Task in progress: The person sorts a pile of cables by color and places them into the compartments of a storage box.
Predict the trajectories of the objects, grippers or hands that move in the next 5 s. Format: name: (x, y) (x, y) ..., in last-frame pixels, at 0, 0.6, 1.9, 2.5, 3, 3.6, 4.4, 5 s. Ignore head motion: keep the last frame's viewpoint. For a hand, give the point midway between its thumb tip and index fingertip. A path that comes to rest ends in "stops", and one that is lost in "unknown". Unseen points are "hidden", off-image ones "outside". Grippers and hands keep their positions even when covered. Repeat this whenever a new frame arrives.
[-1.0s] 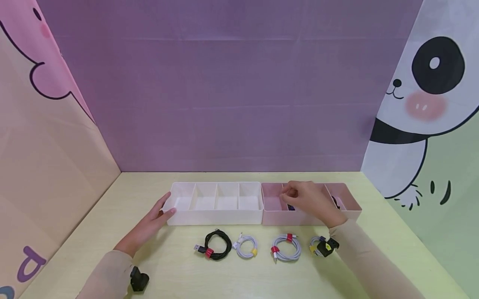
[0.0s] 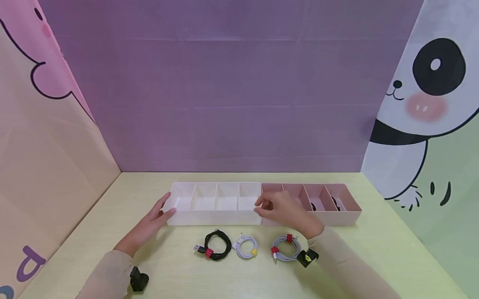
black coiled cable with red tie: (216, 245) (216, 245) (216, 245) (216, 245) (216, 246) (216, 245) (221, 240) (229, 234)
right hand: (249, 208) (237, 217) (219, 232) (218, 239) (218, 236) (214, 232) (220, 229) (228, 222)

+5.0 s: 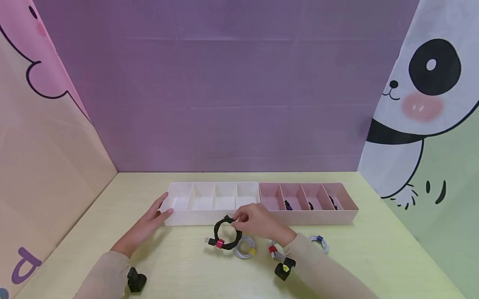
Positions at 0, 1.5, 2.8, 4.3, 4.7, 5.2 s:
black coiled cable with red tie: (227, 233) (259, 204) (279, 193) (273, 203) stops
right hand: (226, 222) (259, 197) (279, 187) (275, 189) (279, 193) (283, 201)

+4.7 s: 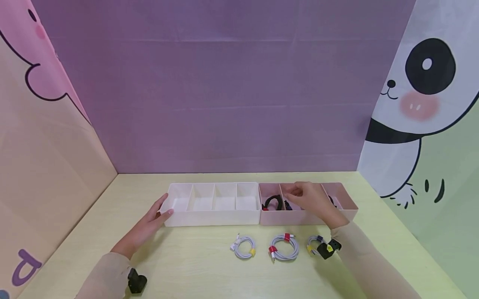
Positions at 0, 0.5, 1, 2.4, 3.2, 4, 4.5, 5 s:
white coiled cable with yellow and blue ties: (315, 246) (315, 246) (315, 246) (315, 246) (318, 245) (314, 243) (310, 238) (305, 230)
right hand: (278, 193) (283, 201) (288, 208) (304, 232) (303, 237) (306, 236) (303, 230) (299, 223)

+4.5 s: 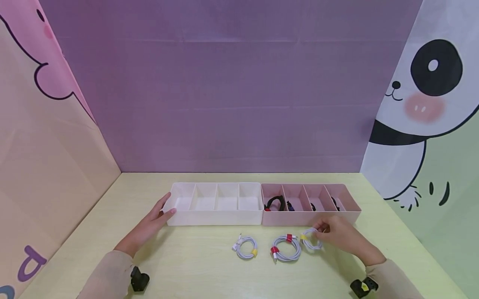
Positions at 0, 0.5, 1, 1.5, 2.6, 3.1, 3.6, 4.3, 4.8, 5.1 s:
white coiled cable with yellow and blue ties: (312, 239) (308, 232) (299, 222) (291, 214) (269, 202) (261, 199) (257, 197) (254, 197) (253, 207) (253, 207)
right hand: (305, 231) (301, 223) (294, 215) (286, 208) (263, 197) (256, 192) (252, 191) stops

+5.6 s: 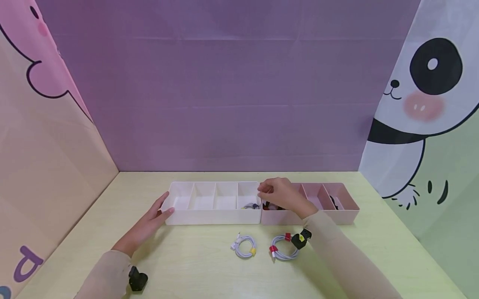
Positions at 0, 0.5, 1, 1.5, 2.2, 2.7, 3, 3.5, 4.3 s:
right hand: (251, 192) (256, 199) (260, 206) (266, 215) (269, 227) (270, 235) (271, 238) (274, 236) (275, 233)

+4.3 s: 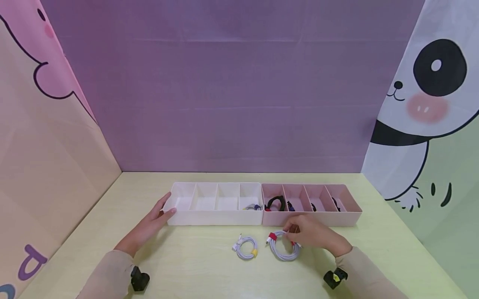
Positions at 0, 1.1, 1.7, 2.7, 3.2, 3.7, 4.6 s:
white coiled cable with red ties: (284, 245) (275, 232) (269, 224) (250, 207) (241, 201) (236, 197) (231, 195)
right hand: (276, 234) (270, 221) (264, 214) (246, 199) (239, 194) (233, 189) (229, 189)

